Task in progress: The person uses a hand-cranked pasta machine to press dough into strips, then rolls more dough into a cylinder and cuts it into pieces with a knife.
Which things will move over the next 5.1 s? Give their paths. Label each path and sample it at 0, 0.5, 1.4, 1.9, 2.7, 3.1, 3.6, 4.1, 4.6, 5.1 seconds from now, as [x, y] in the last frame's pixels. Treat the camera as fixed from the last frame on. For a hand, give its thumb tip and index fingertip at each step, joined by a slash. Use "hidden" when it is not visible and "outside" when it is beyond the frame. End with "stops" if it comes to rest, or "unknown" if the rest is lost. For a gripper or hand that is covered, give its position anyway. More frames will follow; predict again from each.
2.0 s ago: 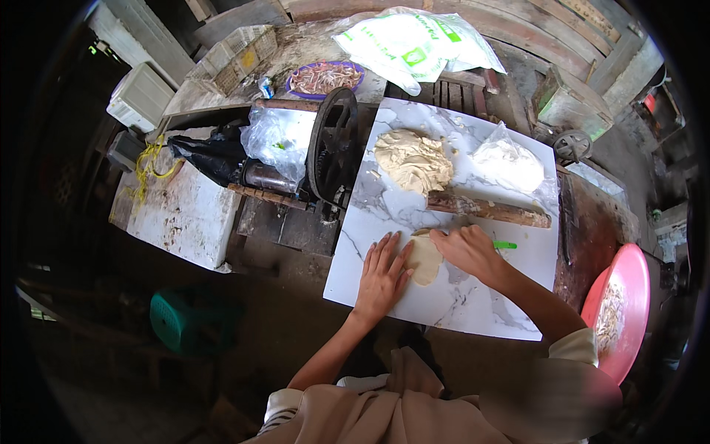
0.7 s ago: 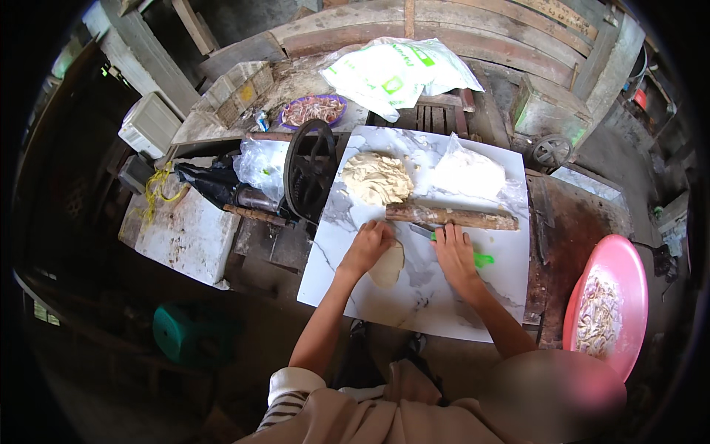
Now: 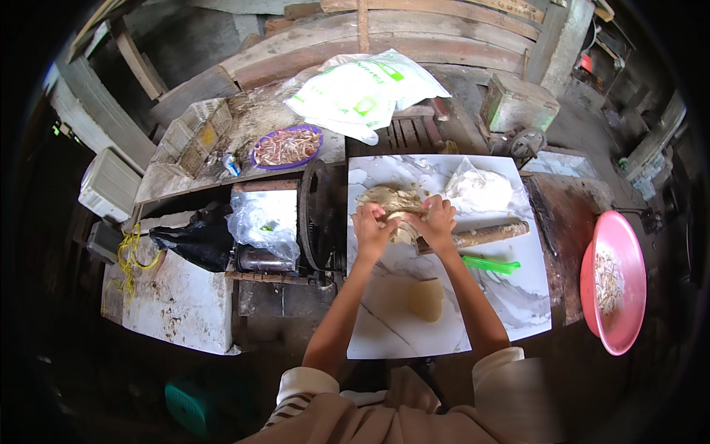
green-handled knife: [479, 263] [473, 261] [447, 301] [442, 303] [445, 341] [479, 291] [476, 298] [476, 298] [469, 290] [454, 279]
small dough trimming: hidden hidden hidden hidden hidden [436, 268] [434, 264] [399, 215] hidden hidden
left hand: [398, 220]/[382, 209] [418, 279]/[413, 270] [424, 282]/[424, 272] [424, 284]/[427, 274] [430, 290]/[437, 275] [434, 277]/[436, 271] [433, 266]/[432, 257] [392, 218]/[386, 216] [382, 264]/[377, 258] [408, 299]/[407, 280]
right hand: [413, 216]/[424, 209] [471, 270]/[476, 255] [448, 317]/[451, 281] [442, 321]/[445, 282] [445, 358]/[455, 326] [473, 293]/[478, 270] [435, 270]/[440, 259] [405, 216]/[412, 211] [461, 273]/[473, 262] [453, 300]/[457, 271]

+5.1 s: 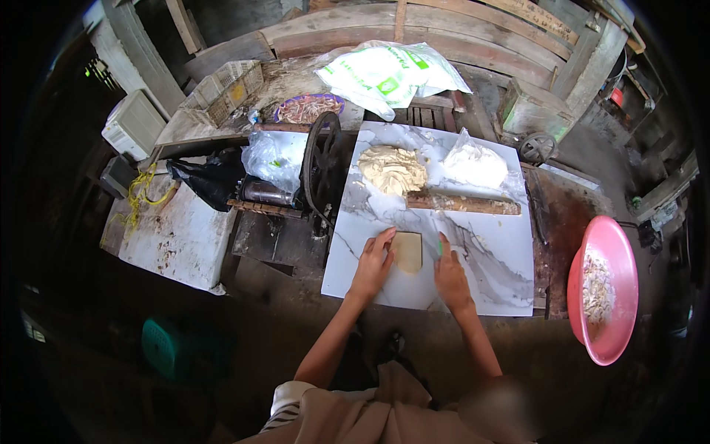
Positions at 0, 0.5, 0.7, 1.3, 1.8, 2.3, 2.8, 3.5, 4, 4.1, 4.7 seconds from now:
green-handled knife: [443, 249] [406, 253] [408, 255] [404, 281] [438, 285] [467, 263] [467, 249] [463, 250] [442, 255] [436, 258] [444, 263]
small dough trimming: hidden hidden hidden [394, 251] [391, 249] [398, 244] [399, 177] hidden hidden hidden hidden
left hand: [392, 251]/[394, 230] [390, 247]/[391, 223] [390, 249]/[393, 225] [392, 252]/[395, 229] [395, 252]/[391, 229] [401, 241]/[397, 233] [394, 176]/[387, 171] [392, 253]/[384, 235] [393, 271]/[381, 247] [398, 272]/[383, 245] [404, 270]/[393, 240]
right hand: [437, 263]/[444, 234] [402, 268]/[409, 234] [401, 269]/[410, 235] [396, 297]/[407, 263] [429, 291]/[441, 263] [443, 244]/[450, 226] [404, 178]/[413, 173] [458, 261]/[468, 245] [443, 260]/[443, 248] [436, 261]/[437, 250] [423, 266]/[431, 263]

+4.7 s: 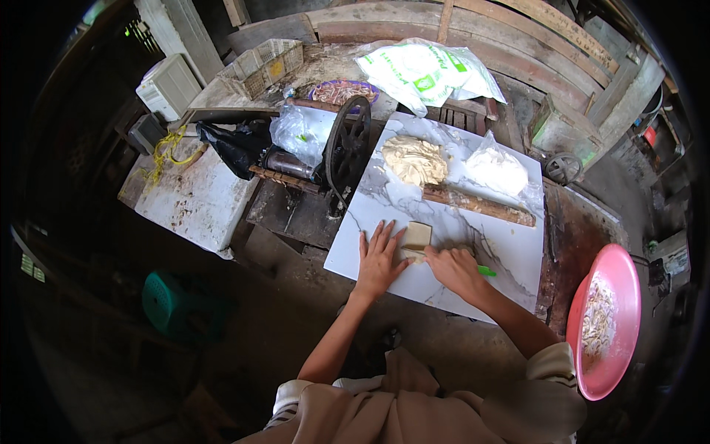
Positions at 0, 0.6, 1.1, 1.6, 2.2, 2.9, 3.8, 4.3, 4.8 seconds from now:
green-handled knife: [449, 260] [469, 265] [479, 249] [468, 245] stops
flat dough sheet: [416, 239] [416, 239] [416, 239] [416, 239] [416, 239] [419, 239] [499, 320] [590, 398] [634, 350]
small dough trimming: hidden [415, 258] [417, 255] [418, 198] [421, 179] hidden hidden hidden hidden
left hand: [409, 261]/[403, 229] [408, 262]/[403, 232] [413, 262]/[411, 252] [415, 189]/[411, 188] [414, 179]/[403, 172] [415, 240]/[418, 226] [500, 318]/[503, 302] [590, 391]/[594, 381] [639, 345]/[638, 338]
right hand: [428, 260]/[437, 258] [454, 268]/[460, 263] [461, 244]/[472, 236] [424, 198]/[431, 195] [434, 187]/[447, 179] [419, 250]/[427, 229] [504, 317]/[511, 309] [579, 401]/[578, 398] [625, 357]/[626, 351]

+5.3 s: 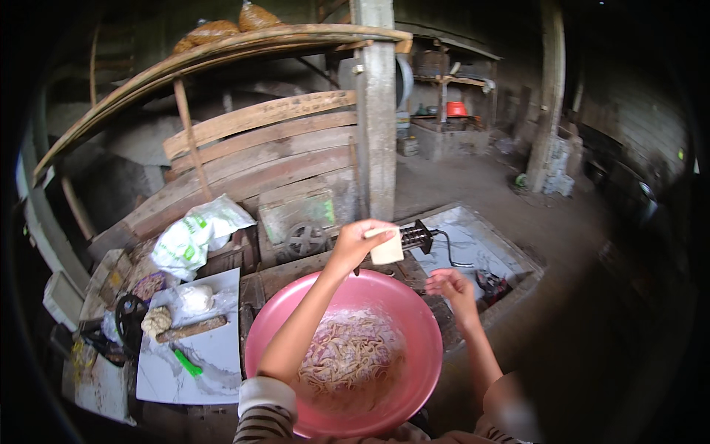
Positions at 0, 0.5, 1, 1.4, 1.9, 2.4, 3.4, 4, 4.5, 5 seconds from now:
flat dough sheet: [385, 246] [381, 225] [382, 230] [379, 230] [382, 230] [383, 238] stops
pasta machine crank handle: [449, 250] [447, 252] [444, 251] [444, 253] [457, 242] [450, 219] [431, 246] [458, 241] [446, 217] [430, 239]
left hand: [394, 233]/[395, 228] [383, 218]/[381, 215] [384, 222]/[383, 219] [383, 222]/[382, 218] [386, 222]/[385, 216] [378, 216]/[375, 213] [363, 257]/[376, 247] [363, 259]/[370, 248] stops
right hand: [439, 280]/[433, 276] [453, 249]/[450, 246] [447, 270]/[449, 264] [447, 273]/[450, 267] [471, 259]/[477, 254] [458, 190]/[461, 190] [431, 256]/[435, 254] [478, 256]/[480, 251] [455, 185]/[457, 188] [429, 231]/[432, 232]

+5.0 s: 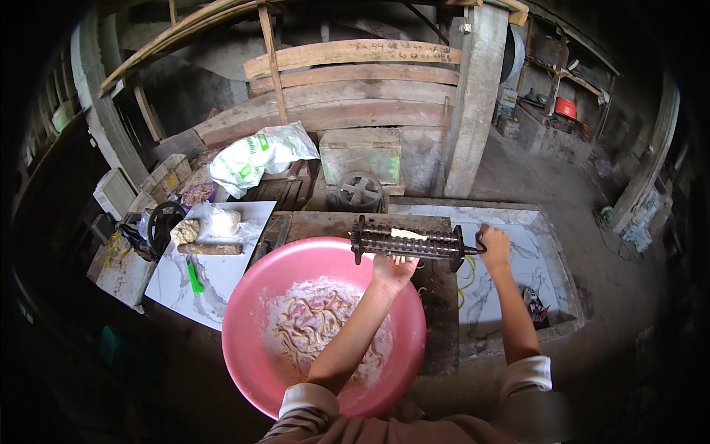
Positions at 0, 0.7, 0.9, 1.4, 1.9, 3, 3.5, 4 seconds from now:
pasta machine crank handle: [478, 244] [504, 260] [501, 231] [474, 243] [476, 256] stops
bunch of cut dough strips: [399, 260] [410, 263] [403, 266] [391, 274] [342, 300] [284, 335] [282, 338] [274, 337]
left hand: [387, 238]/[400, 230] [394, 241]/[404, 233] [396, 250]/[404, 245] [388, 259]/[387, 263] [341, 279]/[340, 291] [283, 320]/[281, 321] [280, 326]/[278, 325] [274, 322]/[275, 321]
right hand: [481, 234]/[484, 236] [537, 265]/[538, 264] [533, 206]/[532, 204] [478, 244]/[480, 238] [388, 324]/[402, 302] [303, 357]/[310, 352] [313, 338]/[313, 333] [290, 355]/[298, 344]

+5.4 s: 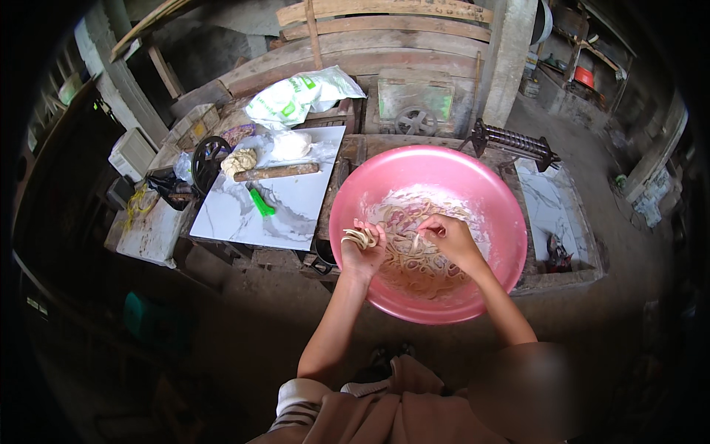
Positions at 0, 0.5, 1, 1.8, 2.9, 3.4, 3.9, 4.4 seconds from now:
bunch of cut dough strips: [361, 238] [375, 237] [378, 231] [408, 227] [403, 226] [415, 229] [406, 237] hidden
left hand: [356, 225]/[356, 222] [369, 222]/[382, 208] [372, 215]/[395, 201] [404, 216]/[423, 211] [413, 216]/[427, 215] [417, 219]/[427, 221] [410, 216]/[416, 218] [379, 230]/[382, 228]
right hand: [421, 234]/[419, 230] [409, 234]/[407, 229] [404, 234]/[403, 229] [431, 231]/[432, 218] [441, 231]/[443, 225] [430, 227]/[431, 221] [452, 221]/[453, 219] [439, 240]/[437, 242]

